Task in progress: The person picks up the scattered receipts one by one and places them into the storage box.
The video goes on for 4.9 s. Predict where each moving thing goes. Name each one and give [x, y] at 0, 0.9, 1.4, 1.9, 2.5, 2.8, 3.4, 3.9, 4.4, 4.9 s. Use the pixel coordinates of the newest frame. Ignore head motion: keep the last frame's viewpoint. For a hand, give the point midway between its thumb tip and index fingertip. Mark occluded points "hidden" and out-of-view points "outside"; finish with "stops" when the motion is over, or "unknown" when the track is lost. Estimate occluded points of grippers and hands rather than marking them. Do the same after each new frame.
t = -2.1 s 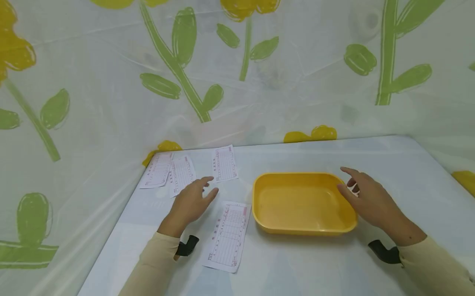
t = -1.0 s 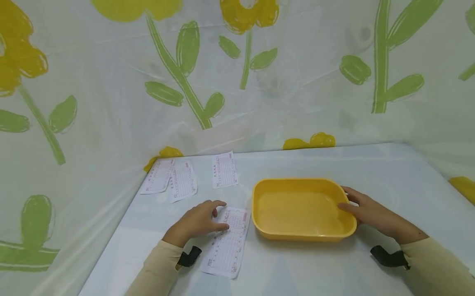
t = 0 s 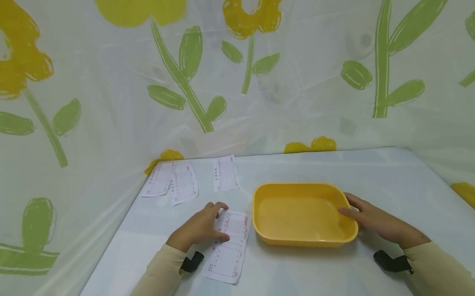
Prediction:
white paper receipt: [229, 246] [227, 245] [229, 236] [224, 226] [216, 205] [220, 195] [260, 185] [286, 199] [283, 211] [283, 221]
left hand: [227, 226] [227, 216] [222, 219] [217, 206] [205, 187] [210, 175] [253, 166] [283, 179] [284, 194] [282, 205]

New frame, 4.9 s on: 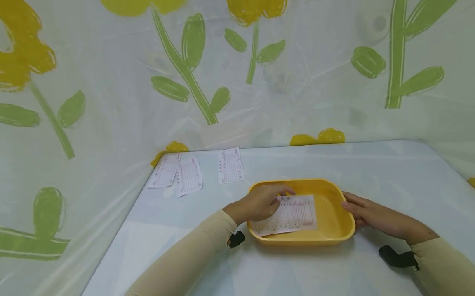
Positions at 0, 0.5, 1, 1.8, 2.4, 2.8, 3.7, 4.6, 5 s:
white paper receipt: [230, 165] [230, 165] [230, 165] [230, 165] [230, 165] [230, 165] [230, 161] [235, 160] [239, 160]
left hand: [286, 199] [287, 204] [287, 207] [288, 195] [250, 161] [231, 160] [223, 170] [228, 170] [229, 168]

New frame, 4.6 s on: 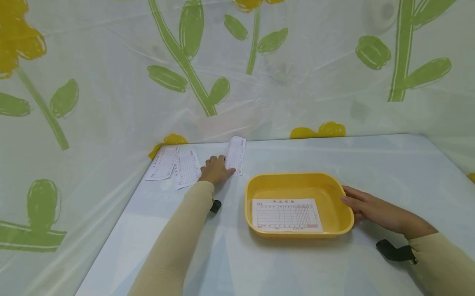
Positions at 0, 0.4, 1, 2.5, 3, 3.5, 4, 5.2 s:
white paper receipt: [235, 155] [238, 153] [230, 156] [289, 210] stops
left hand: [227, 164] [228, 161] [215, 157] [273, 195] [270, 197] [268, 200] [268, 197] [190, 154]

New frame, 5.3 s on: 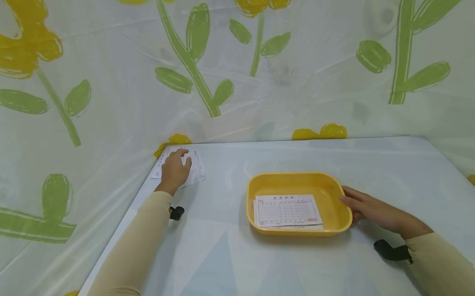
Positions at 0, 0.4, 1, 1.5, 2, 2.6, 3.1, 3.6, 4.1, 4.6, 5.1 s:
white paper receipt: [159, 166] [159, 166] [173, 157] [174, 157] [171, 160] [177, 160] [204, 158] [247, 166] [280, 183] [290, 192] [294, 198]
left hand: [186, 154] [167, 166] [163, 169] [164, 171] [152, 164] [155, 166] [180, 164] [221, 167] [252, 181] [264, 188] [270, 191]

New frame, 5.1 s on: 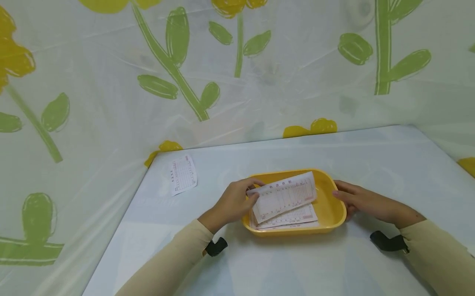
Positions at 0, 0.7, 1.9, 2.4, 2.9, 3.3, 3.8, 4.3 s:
white paper receipt: [284, 197] [283, 202] [283, 208] stops
white paper receipt: [183, 174] [183, 174] [183, 174] [183, 174] [183, 174] [160, 167] [169, 168] [172, 164]
left hand: [261, 191] [262, 193] [225, 155] [186, 156] [187, 171] [183, 177] [180, 176] [180, 171]

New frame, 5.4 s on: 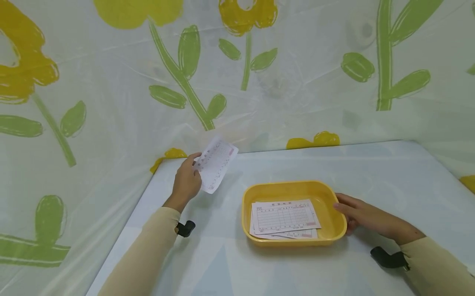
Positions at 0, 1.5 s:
white paper receipt: [215, 164] [276, 198]
left hand: [196, 162] [264, 183]

